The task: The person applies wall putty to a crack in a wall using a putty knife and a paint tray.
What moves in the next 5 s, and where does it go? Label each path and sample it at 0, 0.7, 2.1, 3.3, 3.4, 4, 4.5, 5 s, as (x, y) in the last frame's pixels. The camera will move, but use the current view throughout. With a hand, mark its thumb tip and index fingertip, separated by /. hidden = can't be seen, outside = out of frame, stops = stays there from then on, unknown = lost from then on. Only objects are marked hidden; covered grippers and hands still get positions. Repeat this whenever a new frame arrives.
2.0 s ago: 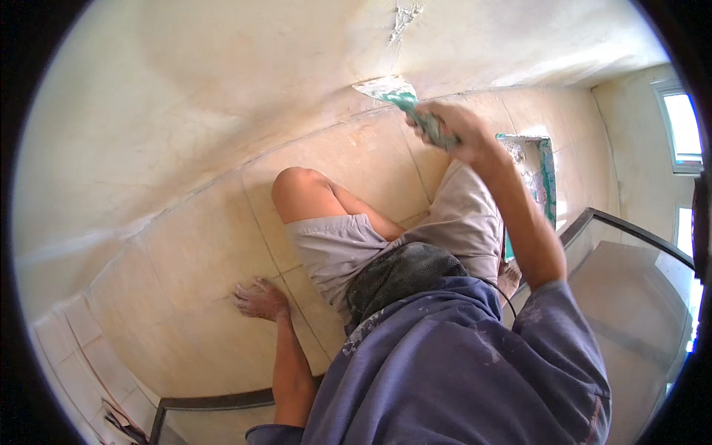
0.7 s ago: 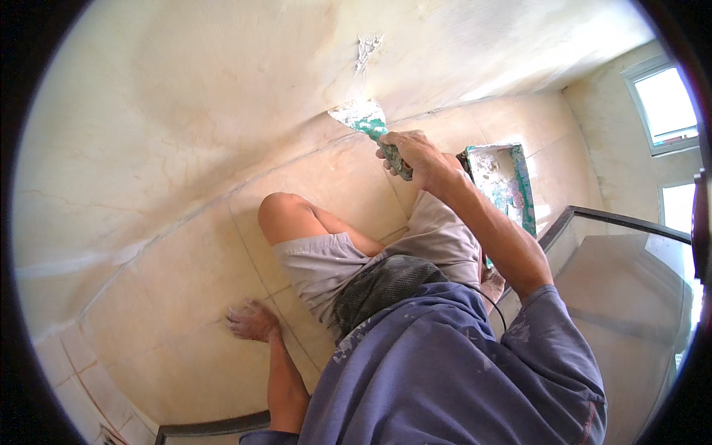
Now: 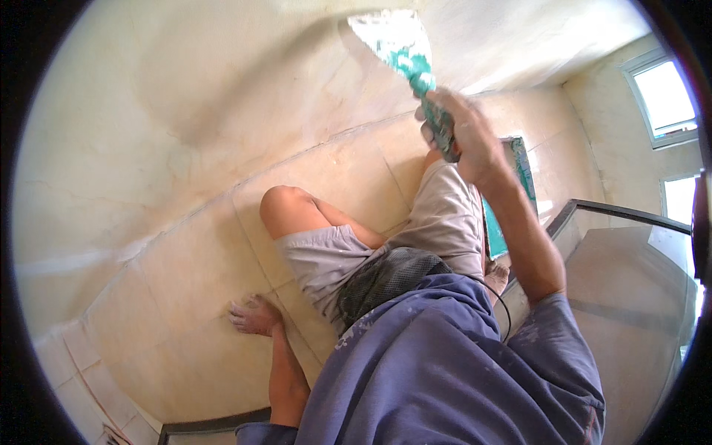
green-handled putty knife: (421, 82) (380, 142) (333, 167) (331, 167) (329, 166) (333, 159) (358, 149) (334, 179)
left hand: (249, 298)/(230, 304) (247, 301)/(228, 307) (232, 288)/(215, 295) (239, 294)/(221, 301) (240, 295)/(222, 302) (252, 293)/(235, 300) (262, 295)/(246, 302) (260, 299)/(243, 306)
right hand: (435, 93)/(420, 100) (385, 148)/(385, 157) (337, 173)/(337, 181) (333, 175)/(333, 182) (332, 174)/(333, 181) (339, 167)/(339, 174) (364, 165)/(361, 170) (337, 189)/(338, 195)

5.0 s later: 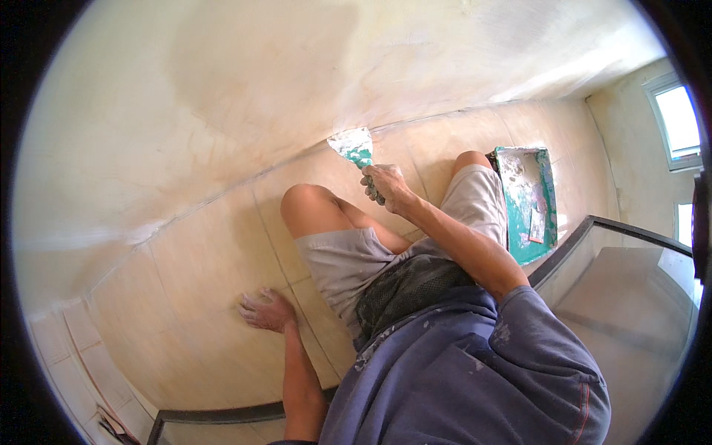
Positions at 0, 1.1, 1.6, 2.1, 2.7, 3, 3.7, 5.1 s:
green-handled putty knife: (364, 161) (392, 157) (413, 149) (370, 160) (384, 139) (414, 106) (358, 165) (267, 205)
left hand: (262, 291)/(242, 296) (266, 274)/(251, 280) (245, 277)/(229, 285) (245, 294)/(227, 304) (252, 293)/(233, 304) (252, 293)/(234, 305) (250, 308)/(233, 319) (256, 333)/(242, 348)
right hand: (366, 171)/(366, 179) (398, 160)/(386, 165) (417, 160)/(408, 162) (370, 167)/(369, 174) (384, 147)/(381, 157) (417, 120)/(409, 127) (359, 174)/(358, 179) (272, 195)/(273, 201)

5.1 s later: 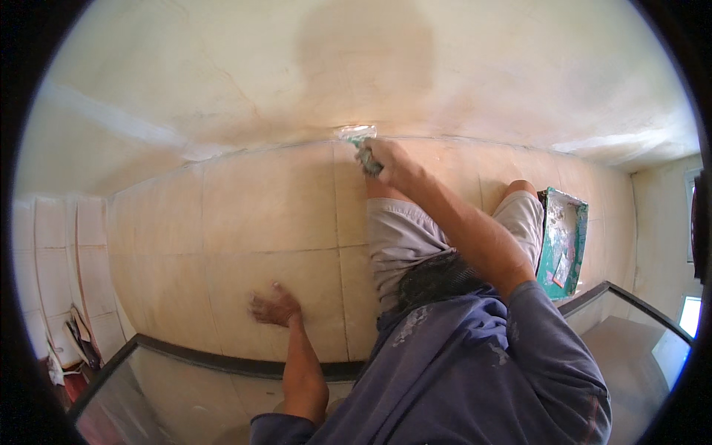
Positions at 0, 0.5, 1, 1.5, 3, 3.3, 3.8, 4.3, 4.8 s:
green-handled putty knife: (360, 145) (386, 132) (404, 174) (363, 180) (369, 112) (383, 123) (377, 203) (375, 188) (382, 190)
left hand: (277, 283)/(253, 292) (277, 288)/(253, 296) (264, 303)/(232, 301) (269, 306)/(236, 304) (262, 306)/(232, 308) (259, 302)/(231, 304) (264, 303)/(235, 303) (267, 305)/(239, 307) (281, 315)/(254, 318)
right hand: (369, 137)/(368, 143) (395, 135)/(389, 146) (404, 192)/(407, 196) (360, 193)/(366, 204) (369, 94)/(373, 103) (381, 143)/(382, 148) (369, 210)/(375, 217) (366, 196)/(371, 205) (371, 207)/(375, 212)

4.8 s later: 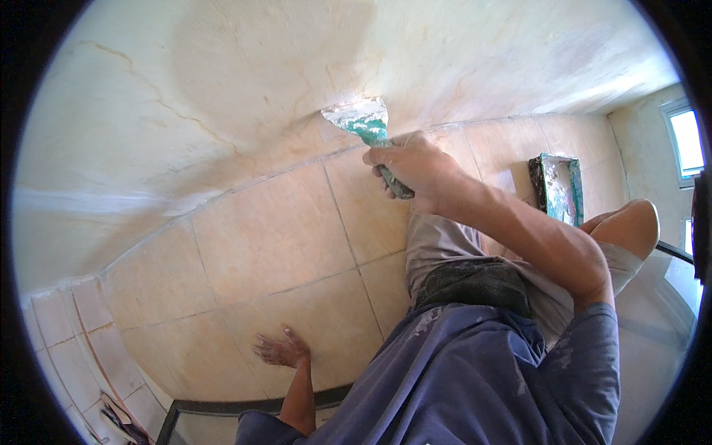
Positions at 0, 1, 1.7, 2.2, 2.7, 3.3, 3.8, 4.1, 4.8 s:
green-handled putty knife: (376, 137) (586, 174) (550, 205) (542, 202) (535, 195) (570, 167) (500, 139) (402, 184) (386, 196)
left hand: (281, 328)/(252, 338) (286, 333)/(266, 335) (271, 354)/(267, 352) (263, 350)/(254, 361) (266, 350)/(258, 360) (255, 349)/(235, 361) (267, 353)/(244, 364) (272, 351)/(247, 361) (289, 342)/(257, 358)
right hand: (366, 160)/(373, 166) (581, 188)/(581, 185) (551, 213)/(552, 214) (544, 210)/(544, 208) (536, 203)/(538, 202) (568, 182)/(565, 176) (520, 170)/(514, 163) (415, 202)/(422, 197) (389, 214)/(395, 217)

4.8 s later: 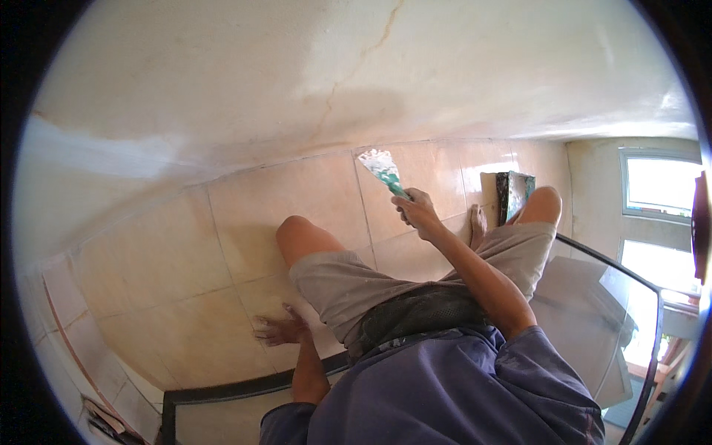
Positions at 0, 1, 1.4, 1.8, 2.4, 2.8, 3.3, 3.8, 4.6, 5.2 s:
green-handled putty knife: (394, 185) (395, 207) (378, 191) (389, 185) (448, 189) (390, 203) (392, 192) (436, 192) (371, 200) (395, 207)
left hand: (285, 303)/(255, 318) (313, 322)/(279, 340) (306, 330)/(273, 332) (308, 326)/(273, 332) (309, 324)/(272, 333) (302, 332)/(270, 331) (305, 331)/(274, 334) (311, 326)/(273, 335) (306, 331)/(273, 336) (303, 331)/(272, 334)
right hand: (394, 200)/(398, 202) (396, 216)/(396, 220) (372, 198)/(375, 204) (384, 192)/(385, 198) (450, 198)/(443, 207) (387, 211)/(387, 218) (388, 202)/(387, 207) (433, 197)/(430, 207) (367, 209)/(367, 217) (395, 217)/(393, 225)

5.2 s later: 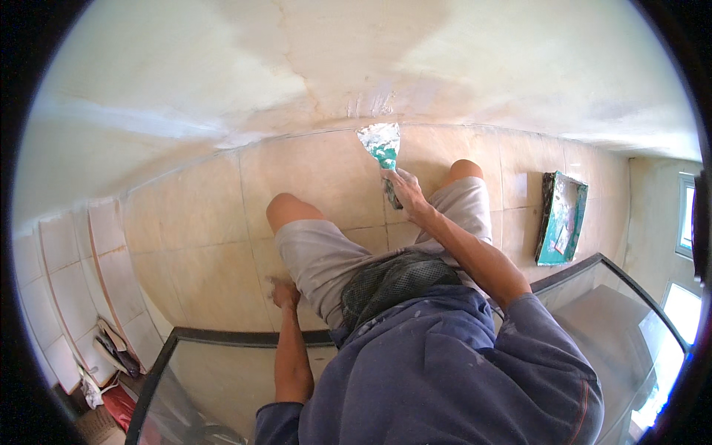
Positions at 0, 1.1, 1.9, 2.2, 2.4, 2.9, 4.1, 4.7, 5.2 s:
green-handled putty knife: (387, 162) (398, 127) (365, 161) (359, 150) (362, 147) (404, 129) (427, 126) (393, 149) (401, 143)
right hand: (385, 172)/(384, 181) (396, 133)/(394, 144) (357, 169)/(360, 176) (352, 160)/(353, 166) (354, 158)/(354, 164) (397, 151)/(397, 159) (429, 133)/(424, 137) (386, 161)/(388, 168) (394, 155)/(395, 161)

